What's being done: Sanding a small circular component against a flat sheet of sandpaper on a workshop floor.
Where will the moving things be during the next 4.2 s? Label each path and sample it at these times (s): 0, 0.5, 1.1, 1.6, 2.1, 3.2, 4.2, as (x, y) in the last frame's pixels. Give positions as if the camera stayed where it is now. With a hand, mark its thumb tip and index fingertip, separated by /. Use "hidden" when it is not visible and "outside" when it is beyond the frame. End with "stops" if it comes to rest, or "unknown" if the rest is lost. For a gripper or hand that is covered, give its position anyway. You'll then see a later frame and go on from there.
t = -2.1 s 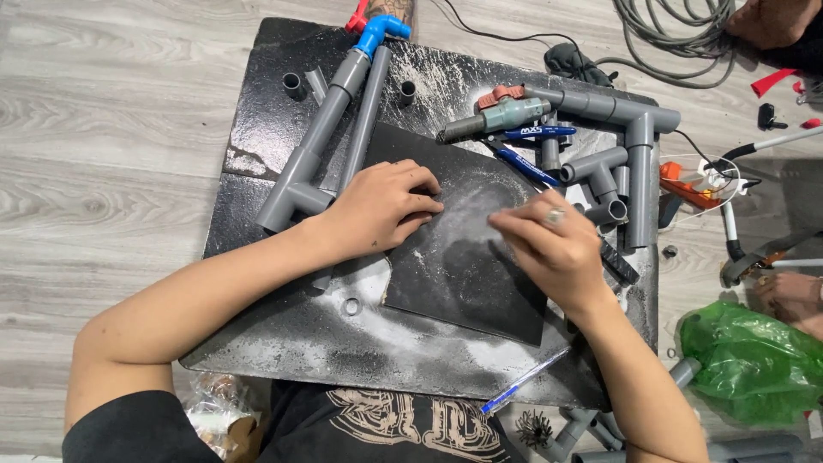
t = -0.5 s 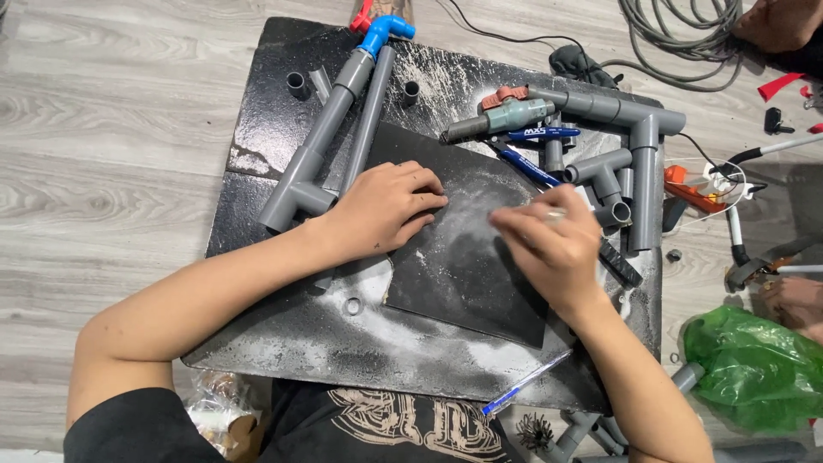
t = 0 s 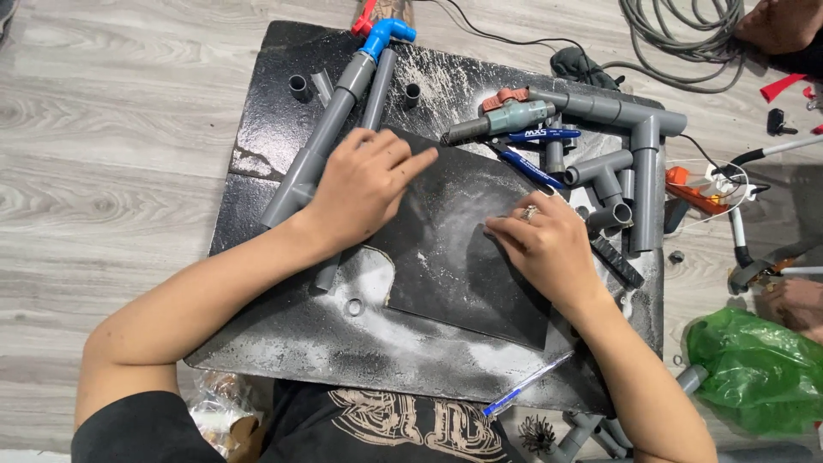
left hand: (405, 169)/(432, 152) (406, 167)/(410, 126) (424, 170)/(422, 120) (433, 225)/(472, 181) (444, 246)/(470, 180) (423, 190)/(424, 168) (420, 202)/(428, 143)

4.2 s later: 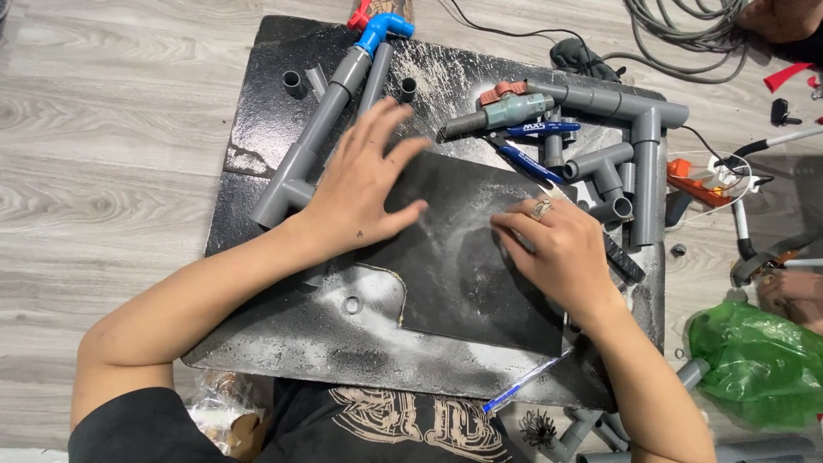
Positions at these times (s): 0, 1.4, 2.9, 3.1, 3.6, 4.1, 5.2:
left hand: (418, 201)/(425, 142) (424, 253)/(435, 190) stops
right hand: (499, 226)/(497, 224) (485, 228)/(475, 236) (479, 221)/(493, 236) (490, 210)/(500, 223) (475, 241)/(482, 247) (502, 208)/(509, 216) (496, 226)/(511, 233)

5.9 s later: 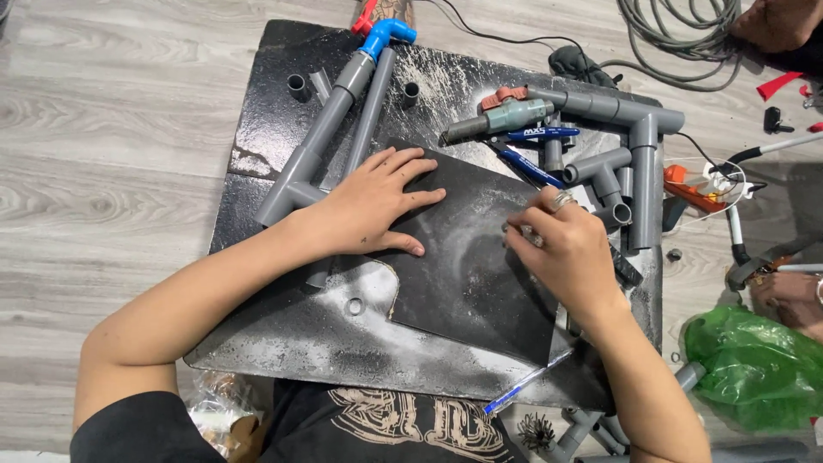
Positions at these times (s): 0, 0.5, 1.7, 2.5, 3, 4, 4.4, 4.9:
small gray circular component: (509, 229) (556, 260) (484, 250) (492, 236) hidden hidden hidden hidden
right hand: (508, 227)/(517, 228) (540, 262)/(545, 254) (489, 245)/(488, 245) (496, 233)/(498, 235) (490, 243)/(497, 245) (494, 241)/(499, 240) (493, 242)/(498, 241) (479, 260)/(484, 257)

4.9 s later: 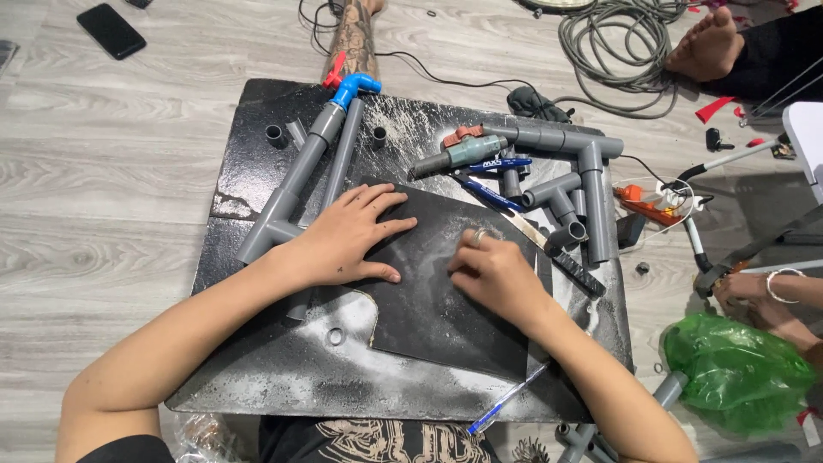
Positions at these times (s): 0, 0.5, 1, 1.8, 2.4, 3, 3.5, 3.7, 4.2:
right hand: (455, 276)/(458, 274) (468, 244)/(469, 245) (468, 245)/(475, 251) (468, 259)/(475, 256) (478, 243)/(487, 239) (477, 238)/(484, 239) (454, 257)/(461, 257) (471, 262)/(478, 259) (466, 255)/(474, 263)

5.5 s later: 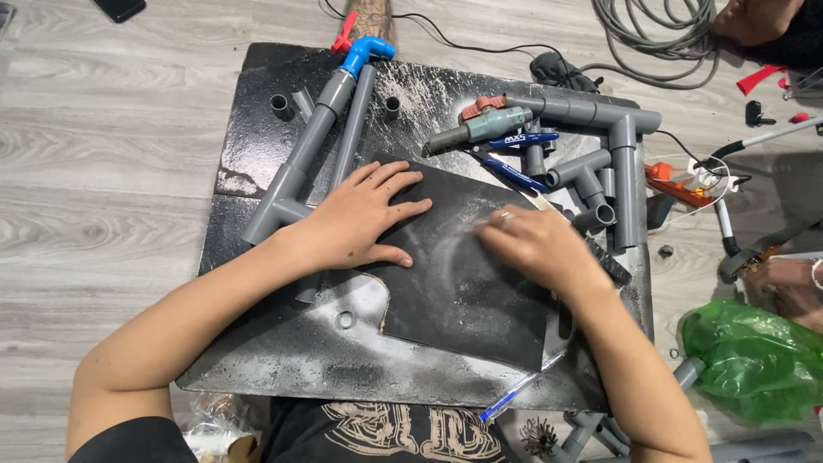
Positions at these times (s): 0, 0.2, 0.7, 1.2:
right hand: (479, 235)/(487, 237) (483, 237)/(491, 242) (492, 233)/(500, 239) (486, 251)/(466, 240)

